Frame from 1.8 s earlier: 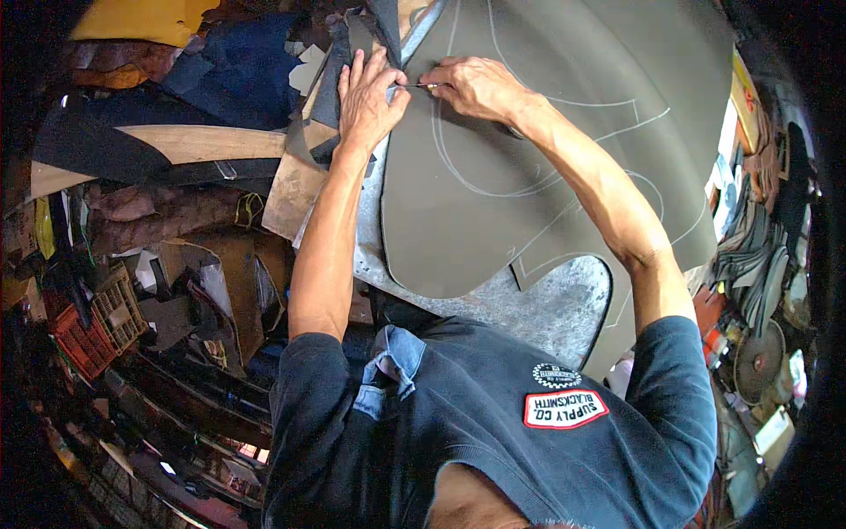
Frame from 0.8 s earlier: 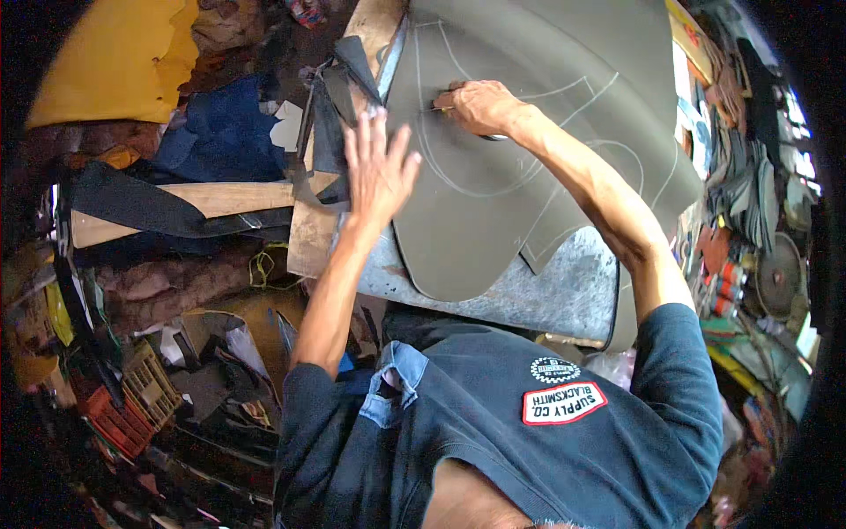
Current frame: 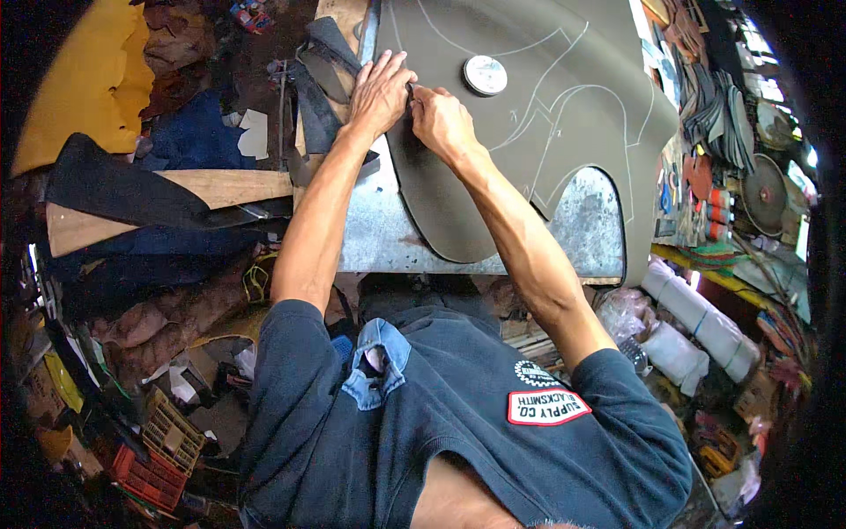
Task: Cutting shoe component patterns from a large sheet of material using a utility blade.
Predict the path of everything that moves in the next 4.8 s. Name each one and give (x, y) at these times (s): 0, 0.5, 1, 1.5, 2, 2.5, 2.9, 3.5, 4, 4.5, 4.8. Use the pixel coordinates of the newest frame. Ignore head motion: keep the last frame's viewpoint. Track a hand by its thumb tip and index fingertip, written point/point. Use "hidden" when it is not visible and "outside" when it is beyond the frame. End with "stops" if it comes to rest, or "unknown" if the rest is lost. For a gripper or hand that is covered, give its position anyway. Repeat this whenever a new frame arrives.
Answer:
metal-handled utility knife: (412, 93) (437, 133) (462, 152) (492, 151) (503, 148) (516, 128) (530, 101) (536, 81) (540, 85) (536, 111) (537, 114)
left hand: (400, 84)/(409, 70) (400, 86)/(408, 74) (456, 162)/(448, 121) (470, 186)/(445, 126) (507, 169)/(473, 120) (510, 172)/(472, 124) unknown
right hand: (417, 104)/(418, 99) (450, 145)/(444, 137) (475, 160)/(466, 154) (509, 156)/(497, 150) (516, 151)/(503, 144) (531, 126)/(515, 124) (541, 100)/(527, 99) (541, 85)/(529, 82) (553, 90)/(539, 84) (544, 121)/(537, 111) (546, 124)/(539, 116)

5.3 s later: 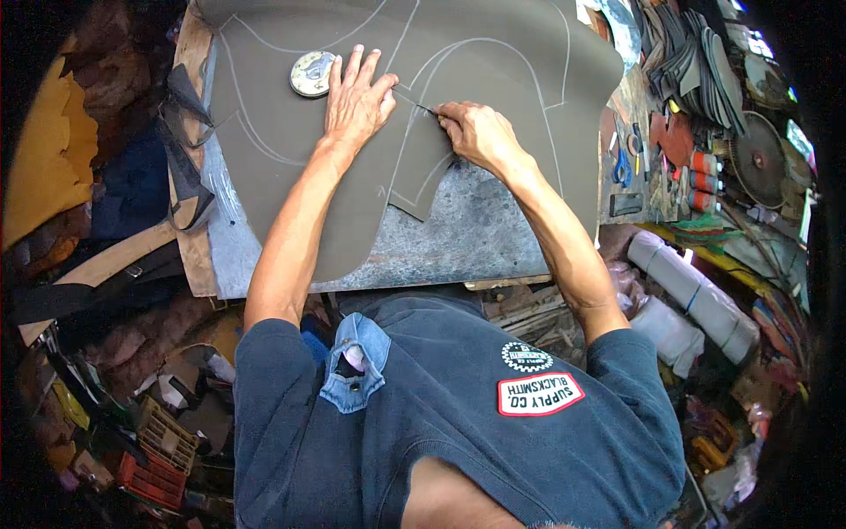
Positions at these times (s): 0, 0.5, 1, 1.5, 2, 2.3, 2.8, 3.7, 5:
metal-handled utility knife: (431, 111) (447, 113) (424, 120) (412, 151) (386, 256) (359, 288) (379, 266) (402, 269) (748, 112)
curved olive shoe piece: (346, 225) (346, 225) (346, 225) (346, 225) (346, 225) (346, 225) (318, 210) (325, 244) (715, 74)
left hand: (385, 91)/(392, 79) (396, 92)/(403, 78) (419, 101)/(432, 92) (422, 109)/(434, 106) (416, 102)/(432, 99) (331, 171)/(344, 174) (300, 226)/(335, 247) (303, 242)/(329, 239) (451, 184)/(452, 171)
right hand: (447, 120)/(440, 111) (449, 122)/(447, 110) (418, 131)/(427, 121) (410, 160)/(415, 155) (382, 261)/(392, 249) (365, 305)/(369, 294) (363, 271)/(388, 254) (382, 265)/(383, 257) (737, 102)/(736, 95)

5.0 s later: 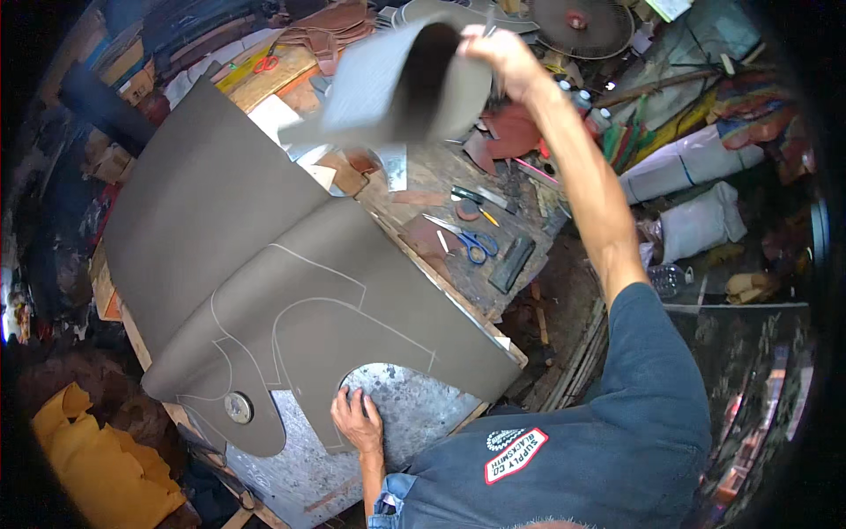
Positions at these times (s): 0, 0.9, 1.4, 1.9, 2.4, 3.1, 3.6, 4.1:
metal-handled utility knife: (486, 33) (463, 59) (474, 86) (442, 327) (390, 441) (344, 433) (389, 428) (303, 358)
curved olive shoe piece: (403, 86) (449, 15) (443, 39) stops
right hand: (467, 48)/(461, 41) (452, 31)/(453, 34) (453, 52)/(449, 60) (426, 292)/(424, 296) (393, 445)/(377, 428) (358, 436)/(343, 429) (402, 430)/(389, 424) (307, 351)/(294, 351)

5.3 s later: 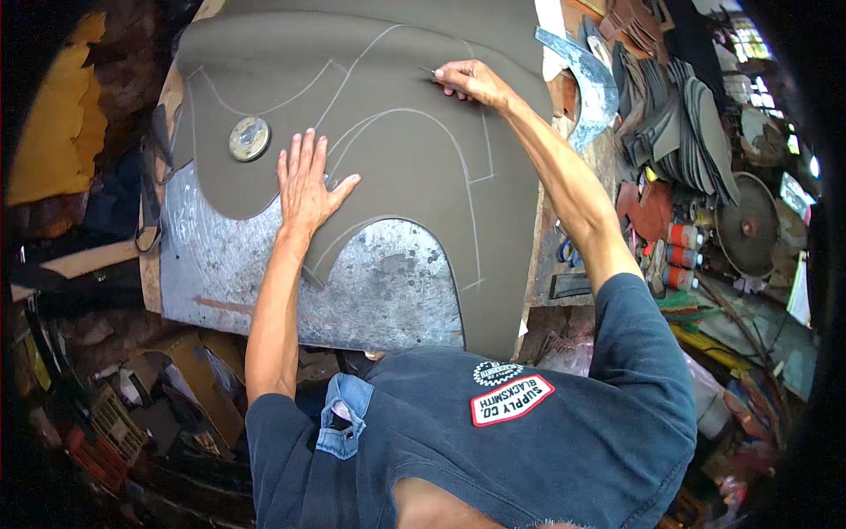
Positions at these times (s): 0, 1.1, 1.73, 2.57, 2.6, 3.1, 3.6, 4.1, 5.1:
metal-handled utility knife: (438, 74) (359, 135) (398, 106) (443, 115) (446, 117) (459, 134) (465, 168) (480, 268) (470, 295)
right hand: (437, 76)/(436, 82) (366, 134)/(358, 130) (404, 107)/(399, 101) (451, 118)/(448, 114) (452, 120)/(450, 115) (465, 136)/(464, 132) (470, 170)/(471, 170) (481, 270)/(485, 268) (465, 298)/(476, 294)

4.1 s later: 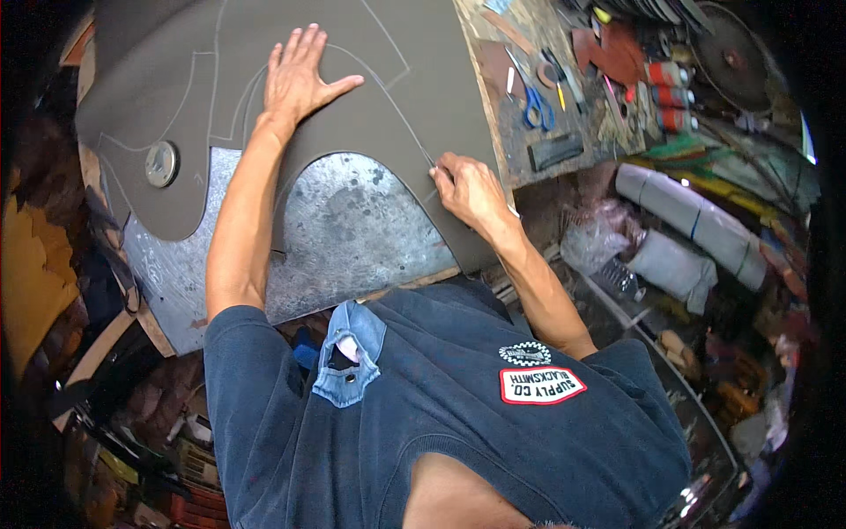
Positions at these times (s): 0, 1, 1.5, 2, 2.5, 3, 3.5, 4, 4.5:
metal-handled utility knife: (436, 169) (438, 202) (427, 216) (379, 276) (301, 231) (300, 197) (433, 227) (456, 209) (332, 366)
curved olive shoe piece: (341, 116) (341, 116) (341, 116) (341, 116) (341, 116) (312, 110) (363, 90) (286, 13) (226, 162)
right hand: (438, 171)/(443, 167) (433, 207)/(447, 197) (419, 216)/(430, 211) (376, 277)/(384, 260) (319, 244)/(302, 225) (317, 208)/(295, 186) (422, 223)/(440, 199) (458, 211)/(479, 190) (278, 280)/(275, 189)

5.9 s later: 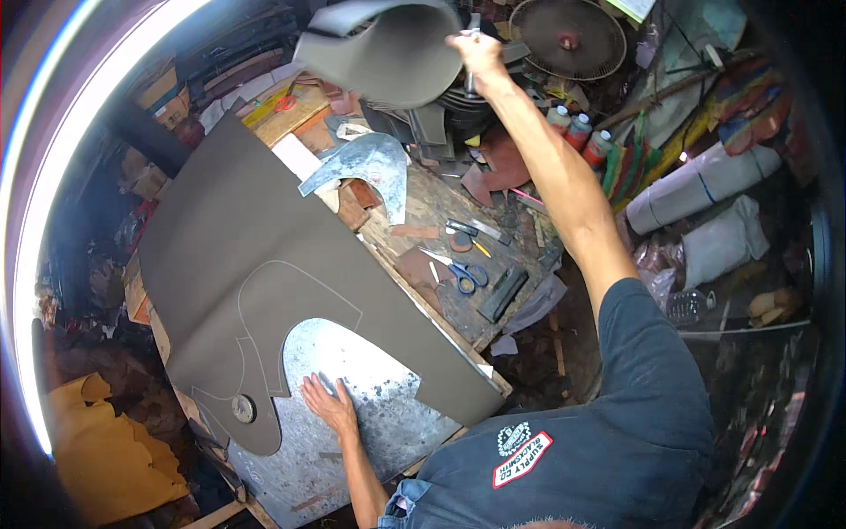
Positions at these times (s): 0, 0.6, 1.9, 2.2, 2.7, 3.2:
metal-handled utility knife: (472, 56) (447, 99) (384, 240) stops
curved olive shoe piece: (390, 56) (444, 55) (444, 56) (444, 56) (434, 52) (352, 83)
stack of olive shoe pieces: hidden (441, 72) (441, 72) (441, 72) (437, 65) (357, 90)
right hand: (440, 43)/(445, 42) (451, 70)/(454, 71) (370, 191)/(376, 191) (427, 75)/(426, 97) (458, 48)/(443, 57) (372, 87)/(380, 71)

